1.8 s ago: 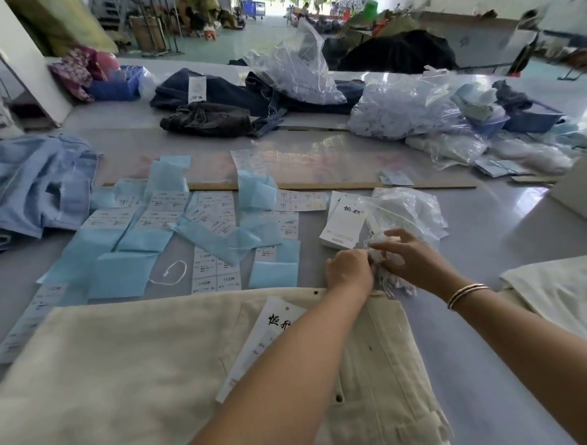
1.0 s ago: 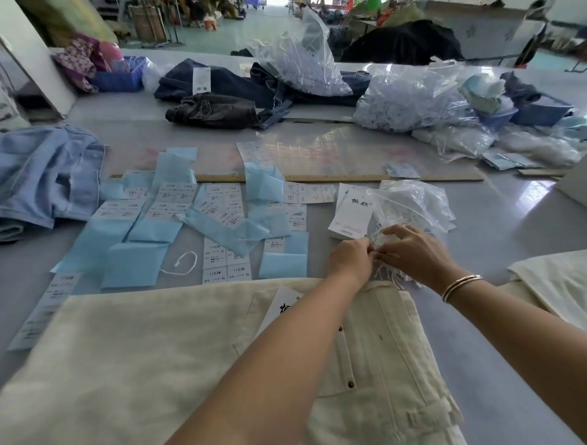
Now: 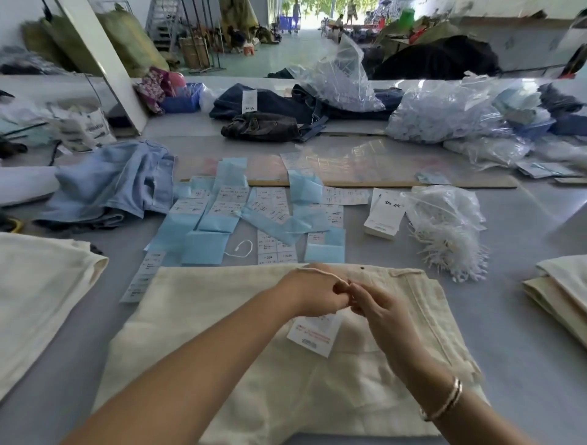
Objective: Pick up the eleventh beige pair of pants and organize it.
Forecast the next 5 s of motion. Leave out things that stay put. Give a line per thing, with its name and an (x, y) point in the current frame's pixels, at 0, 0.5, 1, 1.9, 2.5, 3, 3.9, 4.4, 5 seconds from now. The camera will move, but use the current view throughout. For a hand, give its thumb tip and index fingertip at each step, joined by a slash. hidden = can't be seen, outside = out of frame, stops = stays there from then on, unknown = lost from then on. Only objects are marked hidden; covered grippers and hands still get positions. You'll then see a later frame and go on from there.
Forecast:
beige pants: (289, 353) (289, 353) (289, 353) (289, 353) (289, 353) (289, 353) (289, 353) (283, 338) (282, 337)
white hang tag: (316, 330) (316, 330) (331, 312) (330, 326) (343, 333) (342, 335) (405, 342) (400, 342) (393, 329)
white tag string: (326, 273) (325, 291) (394, 252) (340, 279) (332, 283) (340, 291) (412, 273) (410, 276) (399, 267)
left hand: (348, 292)/(344, 300) (337, 322)/(340, 311) (344, 287)/(325, 273) (317, 290)/(331, 284) (330, 290)/(334, 288) (323, 283)/(328, 281) (413, 265)/(404, 256) (405, 273)/(399, 261) (395, 263)/(397, 262)
right hand: (349, 287)/(336, 276) (314, 292)/(307, 286) (390, 246)/(392, 252) (338, 275)/(336, 282) (333, 287)/(330, 290) (357, 289)/(350, 273) (412, 272)/(410, 275) (417, 279)/(413, 281) (402, 265)/(398, 268)

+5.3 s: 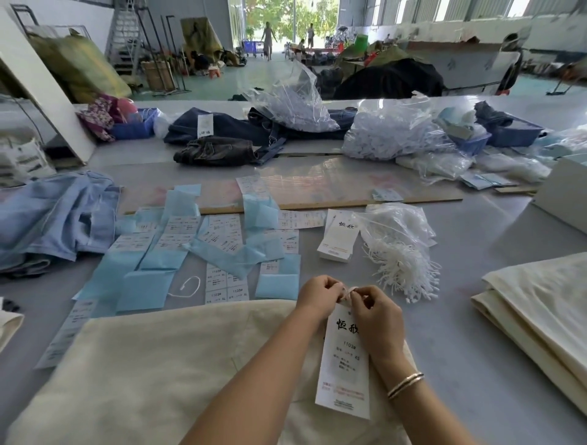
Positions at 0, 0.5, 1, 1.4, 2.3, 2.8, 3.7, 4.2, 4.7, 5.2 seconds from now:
white hang tag: (345, 358) (334, 348) (338, 354) (354, 358) stops
white tag string: (347, 292) (340, 283) (353, 285) (350, 295) (346, 300) stops
left hand: (340, 283)/(344, 289) (327, 271)/(336, 274) (352, 273)/(354, 265) (352, 294)/(354, 291) (341, 306)/(338, 294) (341, 306)/(337, 293) (341, 308)/(340, 297) (343, 308)/(342, 297) (341, 309)/(338, 298) (334, 325)/(340, 304)
right hand: (354, 294)/(351, 294) (385, 335)/(376, 312) (378, 315)/(371, 307) (382, 311)/(381, 294) (354, 299)/(347, 300) (352, 297)/(346, 304) (352, 299)/(347, 300) (354, 298)/(346, 302) (349, 300)/(342, 302) (369, 298)/(365, 299)

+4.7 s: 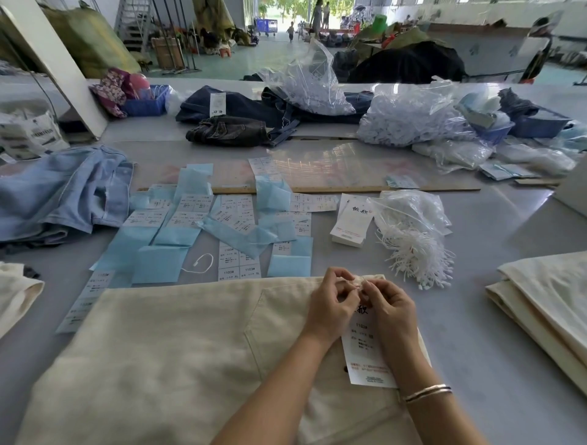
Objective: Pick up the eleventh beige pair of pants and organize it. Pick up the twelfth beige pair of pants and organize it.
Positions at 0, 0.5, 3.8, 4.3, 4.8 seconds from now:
beige pants: (16, 294) (16, 294) outside (265, 246) (289, 339)
left hand: (354, 291)/(352, 281) (347, 306)/(354, 286) outside outside/(226, 4) (153, 286)/(149, 292)
right hand: (363, 283)/(356, 284) (384, 282)/(379, 283) unknown

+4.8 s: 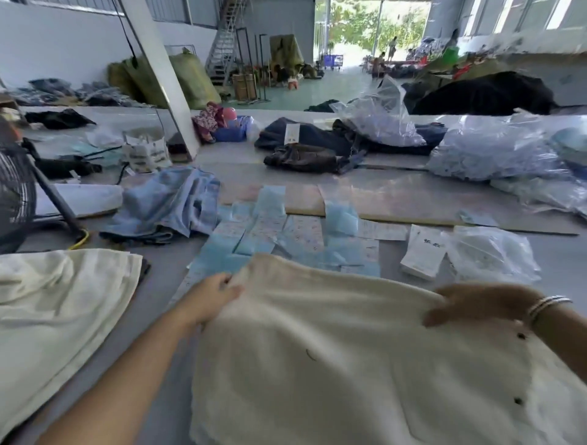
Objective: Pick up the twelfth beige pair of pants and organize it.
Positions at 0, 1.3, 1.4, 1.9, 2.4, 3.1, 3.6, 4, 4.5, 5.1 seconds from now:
beige pants: (367, 358) (324, 378) (299, 374) (299, 379) (298, 377) (297, 381) (337, 375) (347, 374) stops
left hand: (243, 288)/(238, 293) (347, 325)/(361, 326) (335, 313)/(361, 318) (331, 345)/(341, 333) (343, 359)/(353, 334) (342, 359)/(352, 331) (340, 332)/(357, 322) (346, 339)/(357, 321) stops
right hand: (424, 331)/(424, 327) (403, 327)/(408, 302) (363, 323)/(373, 302) (375, 324)/(373, 314) (381, 341)/(379, 319) (392, 347)/(387, 310) (478, 342)/(463, 309) (495, 296)/(482, 288) (420, 268)/(422, 269) (423, 272)/(429, 276)

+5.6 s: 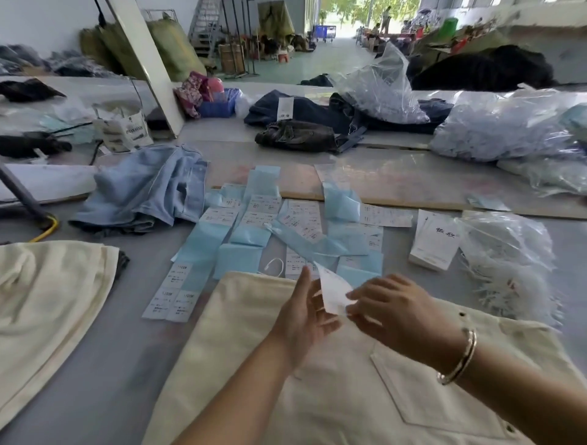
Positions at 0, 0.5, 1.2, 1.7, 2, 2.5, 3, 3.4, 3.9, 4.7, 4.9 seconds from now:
white hang tag: (334, 290) (320, 291) (318, 292) (320, 289) (322, 287) (307, 259) (320, 321) (321, 312) (319, 316) (366, 315) (367, 315)
small white size sticker: hidden hidden hidden (312, 230) (327, 221) (392, 217) (334, 324) (326, 313) (328, 322) (365, 320) (365, 320)
blue-backed sticker strip: (301, 240) (301, 240) (301, 233) (304, 232) (303, 229) (306, 242) stops
left hand: (312, 272)/(339, 283) (314, 276)/(314, 254) (315, 277)/(316, 256) (314, 276)/(314, 262) (315, 277)/(316, 261) (301, 245)/(302, 244) (303, 311)/(308, 295) (308, 306)/(314, 295) (320, 311)/(321, 300) (378, 330)/(356, 296) (379, 330)/(357, 297)
right hand: (352, 307)/(355, 307) (321, 234)/(321, 237) (320, 221)/(322, 227) (321, 240)/(319, 224) (322, 220)/(322, 221) (404, 225)/(402, 222) (353, 328)/(350, 320) (337, 339)/(336, 332) (327, 373)/(318, 361) (499, 302)/(490, 295) (494, 284)/(495, 286)

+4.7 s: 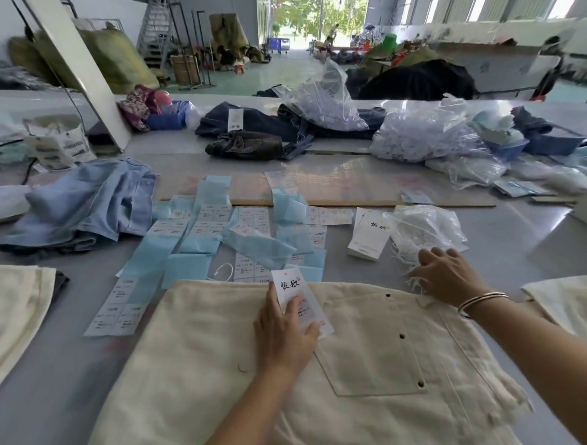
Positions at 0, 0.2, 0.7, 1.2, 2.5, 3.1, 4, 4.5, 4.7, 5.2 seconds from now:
white hang tag: (302, 304) (303, 304) (302, 305) (302, 305) (302, 305) (302, 305) (310, 311) (321, 310) (315, 324) (311, 339)
white tag string: hidden hidden hidden (396, 273) (334, 276) (326, 296) (359, 303) (357, 302) (355, 311) (341, 308)
small white size sticker: (305, 310) (305, 310) (302, 310) (299, 310) (299, 310) (299, 310) (311, 312) (323, 313) (316, 322) (312, 336)
left hand: (318, 317)/(299, 290) (319, 318)/(300, 291) (321, 314)/(315, 283) (382, 280)/(387, 277) (330, 281)/(330, 282) (290, 327)/(289, 327) (298, 293)/(284, 288) (318, 297)/(297, 275) (306, 295)/(306, 271) (303, 307)/(319, 290)
right hand: (420, 281)/(413, 276) (416, 267)/(419, 268) (415, 255)/(413, 253) (413, 272)/(405, 260) (415, 274)/(408, 252) (323, 287)/(312, 274) (351, 285)/(343, 276) (351, 284)/(345, 273) (351, 286)/(344, 275) (320, 303)/(313, 299)

